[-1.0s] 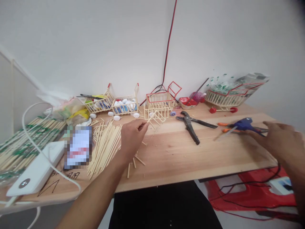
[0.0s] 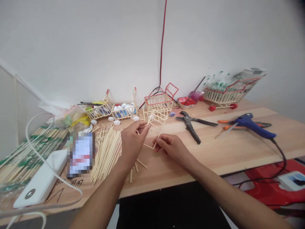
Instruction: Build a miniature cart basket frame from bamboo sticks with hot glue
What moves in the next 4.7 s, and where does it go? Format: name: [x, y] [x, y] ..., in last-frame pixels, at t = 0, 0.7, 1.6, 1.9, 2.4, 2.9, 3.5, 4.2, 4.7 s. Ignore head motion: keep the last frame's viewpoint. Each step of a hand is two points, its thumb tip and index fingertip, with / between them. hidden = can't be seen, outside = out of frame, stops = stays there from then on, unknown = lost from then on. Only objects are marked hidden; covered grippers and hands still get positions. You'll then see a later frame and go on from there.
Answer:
left hand: [149, 126]/[148, 124] [154, 130]/[157, 128] [155, 129]/[156, 131] [155, 129]/[156, 131] [155, 129]/[155, 131] [154, 129]/[157, 129] [143, 123]/[146, 125] [149, 128]/[151, 129] [149, 125]/[150, 133]

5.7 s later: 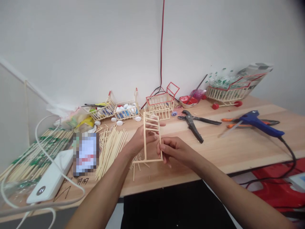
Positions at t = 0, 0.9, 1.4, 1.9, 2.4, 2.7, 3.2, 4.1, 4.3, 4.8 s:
unfinished bamboo stick frame: [152, 135] [165, 119] [161, 125] [151, 140] [158, 127] [158, 126] [161, 124] [156, 135] [157, 133] [164, 122]
left hand: [161, 136]/[163, 124] [136, 117]/[137, 120] [116, 111]/[118, 117] [156, 132]/[157, 118] [152, 127]/[152, 135] [129, 112]/[130, 118] [106, 109]/[108, 111] [147, 118]/[164, 122] [155, 128]/[162, 125] [148, 124]/[148, 125]
right hand: [158, 146]/[159, 155] [169, 131]/[167, 138] [164, 136]/[163, 144] [159, 150]/[160, 159] [163, 140]/[162, 148] [163, 139]/[162, 146] [166, 135]/[165, 143] [162, 147]/[161, 156] [162, 145]/[161, 154] [166, 135]/[164, 142]

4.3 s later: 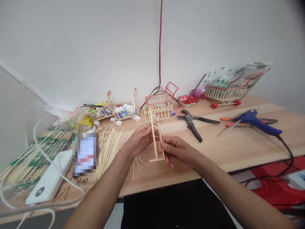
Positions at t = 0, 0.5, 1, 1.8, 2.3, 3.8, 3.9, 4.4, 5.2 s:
unfinished bamboo stick frame: [156, 133] [163, 122] [166, 119] [164, 119] [158, 126] [155, 129] stops
left hand: [154, 127]/[161, 124] [147, 124]/[147, 125] [122, 113]/[123, 118] [144, 123]/[144, 122] [151, 125]/[150, 116] [146, 123]/[144, 126] [145, 122]/[144, 125] [144, 123]/[143, 125] [143, 123]/[141, 126]
right hand: [161, 145]/[160, 154] [165, 135]/[164, 142] [169, 130]/[166, 136] [167, 130]/[165, 137] [162, 136]/[161, 144] [160, 139]/[161, 147] stops

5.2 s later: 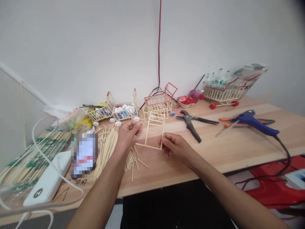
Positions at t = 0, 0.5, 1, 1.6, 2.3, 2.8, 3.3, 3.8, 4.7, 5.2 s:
left hand: [142, 123]/[141, 126] [138, 120]/[136, 127] [140, 123]/[138, 122] [135, 119]/[133, 129] [140, 121]/[138, 122] [138, 121]/[136, 118] [139, 121]/[137, 120] [137, 121]/[137, 121] [143, 125]/[145, 128] [143, 124]/[145, 127]

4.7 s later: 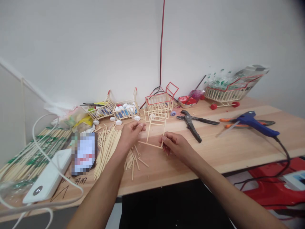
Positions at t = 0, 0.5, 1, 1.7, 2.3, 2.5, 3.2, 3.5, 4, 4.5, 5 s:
left hand: [144, 124]/[146, 127] [144, 123]/[145, 127] [146, 125]/[147, 128] [145, 124]/[146, 127] [147, 124]/[148, 128] [149, 125]/[149, 129] [152, 128]/[150, 131] [152, 128]/[149, 131] [154, 128]/[150, 132] [156, 130]/[153, 132] [157, 131]/[154, 134]
right hand: [161, 137]/[162, 145] [161, 137]/[161, 145] [161, 138]/[161, 145] [161, 137]/[161, 145] [161, 138]/[161, 145] [161, 138]/[161, 145] [161, 138]/[160, 145] [162, 136]/[161, 141] [162, 136]/[161, 141] [164, 134]/[163, 140] [165, 133]/[163, 138]

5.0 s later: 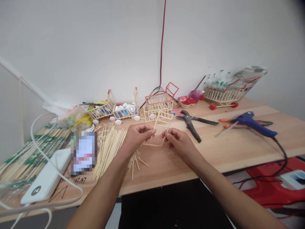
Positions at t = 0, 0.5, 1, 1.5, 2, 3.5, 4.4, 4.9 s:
unfinished bamboo stick frame: [161, 126] [158, 126] [160, 125] [159, 125] [154, 120] stops
left hand: [158, 131]/[155, 133] [154, 128]/[152, 132] [156, 134]/[155, 132] [153, 129]/[152, 131] [148, 125]/[147, 127] stops
right hand: [165, 133]/[164, 138] [165, 133]/[163, 138] [167, 131]/[166, 136] [165, 133]/[164, 138] [165, 136]/[163, 140] [162, 138]/[161, 142] stops

